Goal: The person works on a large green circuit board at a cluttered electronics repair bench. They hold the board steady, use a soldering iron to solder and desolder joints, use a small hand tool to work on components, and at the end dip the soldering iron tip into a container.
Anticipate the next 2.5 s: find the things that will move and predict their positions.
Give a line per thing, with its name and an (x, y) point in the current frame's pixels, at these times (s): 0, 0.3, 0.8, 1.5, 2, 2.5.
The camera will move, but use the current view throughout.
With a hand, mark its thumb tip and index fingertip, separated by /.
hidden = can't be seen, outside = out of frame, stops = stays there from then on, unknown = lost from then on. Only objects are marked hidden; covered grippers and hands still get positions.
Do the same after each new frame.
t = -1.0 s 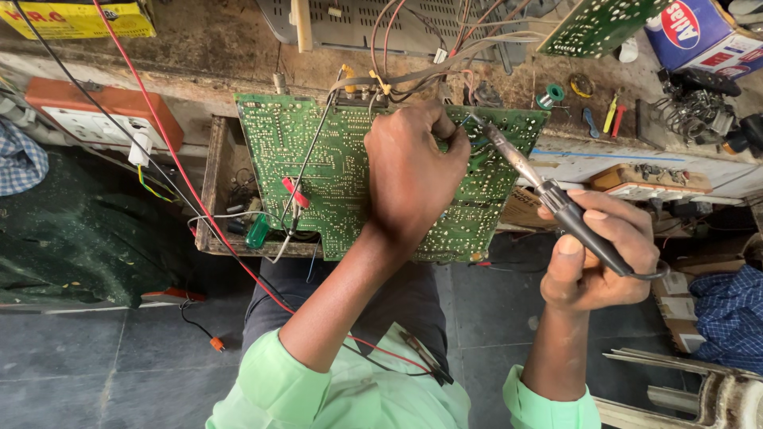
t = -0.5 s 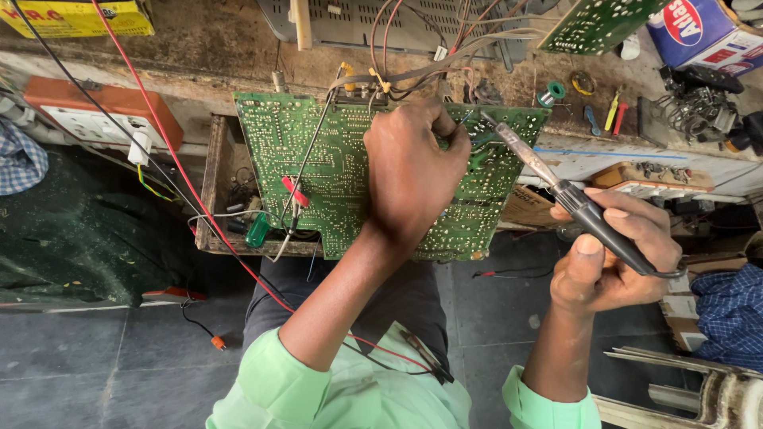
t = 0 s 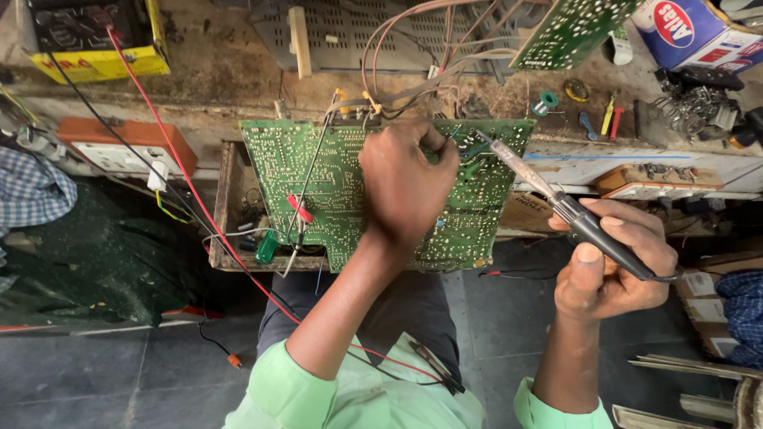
soldering iron with black handle: (564, 206) (641, 201) (632, 75) (618, 58) (640, 158) (538, 167)
small round flux tin: (576, 91) (576, 91) (576, 91) (584, 83) (553, 179) (470, 185)
left hand: (448, 142)/(436, 152) (442, 145)/(434, 150) (433, 152)/(426, 153) (421, 177)/(408, 166) (424, 181)/(414, 178) (424, 191)/(418, 186)
right hand: (592, 245)/(621, 220) (671, 244)/(696, 222) (581, 103)/(636, 61) (571, 94)/(619, 46) (516, 206)/(622, 199) (439, 209)/(517, 187)

